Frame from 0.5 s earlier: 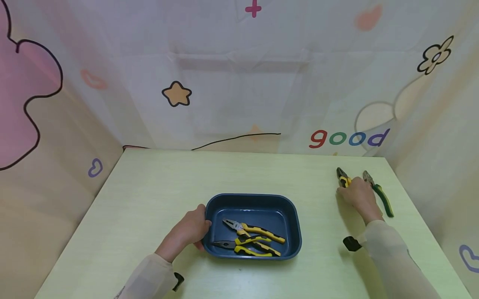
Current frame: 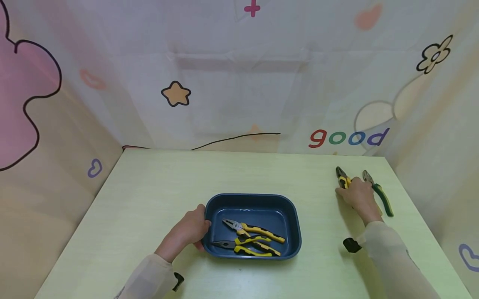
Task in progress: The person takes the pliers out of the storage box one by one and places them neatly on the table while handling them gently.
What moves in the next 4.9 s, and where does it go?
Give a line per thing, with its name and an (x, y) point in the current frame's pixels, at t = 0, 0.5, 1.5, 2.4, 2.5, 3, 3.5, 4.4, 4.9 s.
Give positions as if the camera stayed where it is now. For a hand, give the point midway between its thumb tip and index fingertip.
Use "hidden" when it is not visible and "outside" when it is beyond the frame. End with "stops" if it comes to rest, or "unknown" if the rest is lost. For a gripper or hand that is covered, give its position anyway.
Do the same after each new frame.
right hand: (340, 186) (341, 185) (341, 184) (341, 186) (341, 186) (341, 186) (341, 187) (341, 187) (328, 181)

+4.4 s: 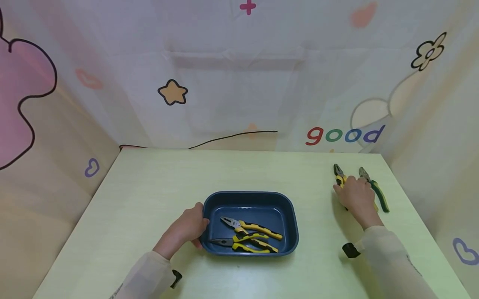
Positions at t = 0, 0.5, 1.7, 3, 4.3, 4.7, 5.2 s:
right hand: (338, 184) (325, 179) (291, 189) (267, 222) (260, 231) stops

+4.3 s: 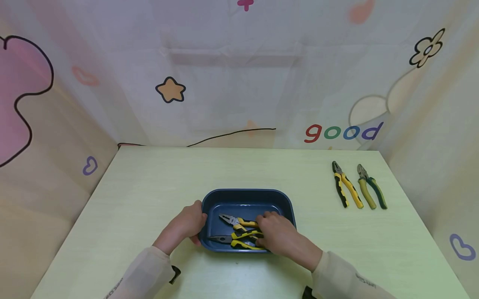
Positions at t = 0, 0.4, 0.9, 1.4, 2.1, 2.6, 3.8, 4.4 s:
yellow and black combination pliers: (243, 224) (243, 224) (243, 224) (243, 224) (249, 222) (251, 219) (258, 214) (267, 212)
right hand: (258, 229) (256, 228) (255, 228) (254, 228) (261, 223) (262, 217) (266, 214) (274, 214)

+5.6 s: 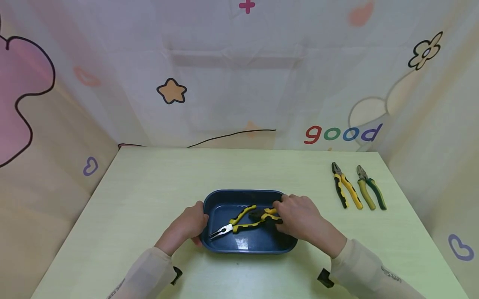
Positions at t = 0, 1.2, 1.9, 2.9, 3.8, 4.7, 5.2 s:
yellow and black combination pliers: (270, 215) (275, 215) (280, 213) (288, 198) (306, 184) (321, 173) (329, 167)
right hand: (277, 214) (280, 215) (285, 212) (295, 198) (310, 188) (323, 177) (330, 172)

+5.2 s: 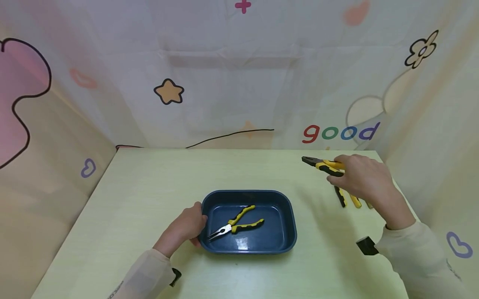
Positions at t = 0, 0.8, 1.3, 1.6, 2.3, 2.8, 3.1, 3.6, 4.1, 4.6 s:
yellow and black combination pliers: (327, 166) (333, 162) (333, 161) (334, 162) (331, 166) (328, 171) (325, 174) (323, 176) stops
right hand: (328, 171) (333, 167) (333, 166) (334, 166) (331, 172) (327, 179) (325, 182) (323, 182) (321, 183) (318, 183)

